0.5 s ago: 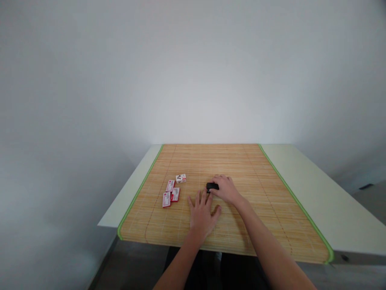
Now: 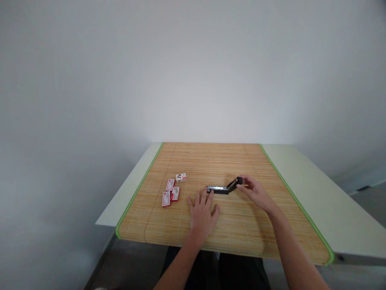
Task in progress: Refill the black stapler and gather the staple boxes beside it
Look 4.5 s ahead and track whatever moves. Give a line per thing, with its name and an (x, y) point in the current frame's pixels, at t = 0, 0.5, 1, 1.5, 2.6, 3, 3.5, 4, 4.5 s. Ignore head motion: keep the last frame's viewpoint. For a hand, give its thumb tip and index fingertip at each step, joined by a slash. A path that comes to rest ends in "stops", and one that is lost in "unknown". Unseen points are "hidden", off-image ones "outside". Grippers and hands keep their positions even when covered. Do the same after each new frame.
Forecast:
red and white staple box: (175, 193) (175, 193) (175, 194) (212, 208) (222, 211) (220, 210) (211, 210) (220, 210) (221, 211)
left hand: (217, 207)/(215, 191) (215, 207)/(215, 191) (177, 196)/(173, 193) (211, 215)/(214, 206) (209, 216)/(208, 207) (208, 216)/(207, 206) (208, 216)/(207, 206) (208, 216)/(207, 206) (213, 217)/(210, 208)
right hand: (239, 186)/(237, 180) (247, 194)/(246, 183) (250, 194)/(252, 180) (252, 204)/(254, 195) (233, 217)/(230, 207) (224, 211)/(221, 207) (214, 212)/(214, 212) (232, 212)/(230, 210) (227, 215)/(227, 214)

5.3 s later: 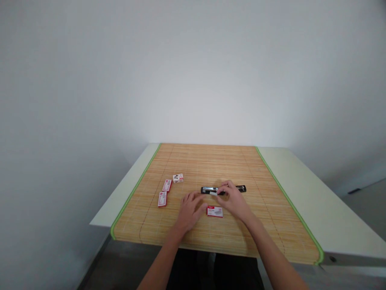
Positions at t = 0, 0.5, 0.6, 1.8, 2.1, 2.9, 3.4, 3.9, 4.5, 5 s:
black stapler: (222, 190) (222, 190) (222, 190) (222, 190) (223, 190) (213, 190) (223, 197) (223, 205) (221, 206) (220, 205)
red and white staple box: (215, 211) (215, 211) (215, 211) (215, 211) (215, 211) (215, 211) (205, 205) (205, 206) (213, 213) (212, 211)
silver strip of staples: (215, 193) (208, 188) (207, 188) hidden hidden hidden hidden hidden hidden hidden
left hand: (207, 206)/(207, 196) (208, 205)/(209, 193) (207, 205)/(209, 193) (210, 208)/(209, 193) (211, 209)/(209, 193) (214, 218)/(210, 197) (207, 213)/(204, 206) (203, 215)/(207, 196) (216, 224)/(216, 204) (219, 227)/(216, 203)
right hand: (219, 197)/(218, 194) (213, 189)/(212, 187) (214, 190)/(212, 187) (238, 190)/(237, 177) (240, 191)/(239, 183) (216, 193)/(209, 185) (227, 204)/(225, 198) (226, 222)/(226, 205) (223, 222)/(221, 210) (223, 222)/(222, 208)

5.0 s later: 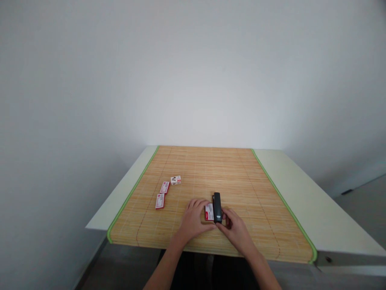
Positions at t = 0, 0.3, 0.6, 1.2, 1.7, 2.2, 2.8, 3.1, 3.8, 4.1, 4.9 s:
red and white staple box: (160, 201) (160, 201) (160, 201) (160, 201) (169, 208) (209, 212) (210, 214) (210, 214) (210, 214) hidden hidden
red and white staple box: (165, 188) (165, 188) (165, 188) (165, 188) (165, 188) (165, 188) (165, 188) (165, 188) (204, 207) (209, 212) (210, 213)
left hand: (216, 228)/(213, 205) (179, 206)/(175, 192) (208, 228)/(206, 201) (205, 225)/(200, 199) (172, 214)/(170, 199) (214, 225)/(211, 205) (214, 231)/(208, 200) (168, 195)/(165, 181) (202, 217)/(203, 200) (210, 224)/(211, 204) (178, 181)/(177, 175)

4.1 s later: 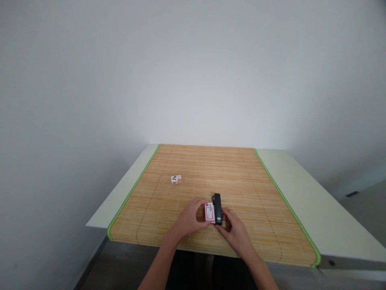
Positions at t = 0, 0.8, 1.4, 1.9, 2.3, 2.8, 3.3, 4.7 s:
black stapler: (218, 209) (217, 209) (217, 208) (218, 208) (217, 209) (217, 209) (218, 209) (244, 207)
red and white staple box: (209, 212) (210, 213) (210, 213) (210, 213) (210, 213) (210, 213) (210, 213) (239, 212)
small white staple box: (176, 179) (176, 179) (188, 195) (193, 198) (200, 199) (202, 198) (205, 196) (233, 197)
left hand: (210, 224)/(211, 204) (178, 180)/(177, 174) (186, 189)/(182, 196) (192, 203)/(195, 192) (199, 200)/(199, 193) (202, 199)/(198, 191) (206, 197)/(207, 189) (237, 201)/(238, 197)
right hand: (219, 225)/(219, 209) (218, 225)/(219, 210) (218, 225)/(219, 210) (219, 225)/(219, 210) (218, 225)/(219, 210) (215, 225)/(216, 210) (215, 225)/(217, 209) (243, 223)/(241, 213)

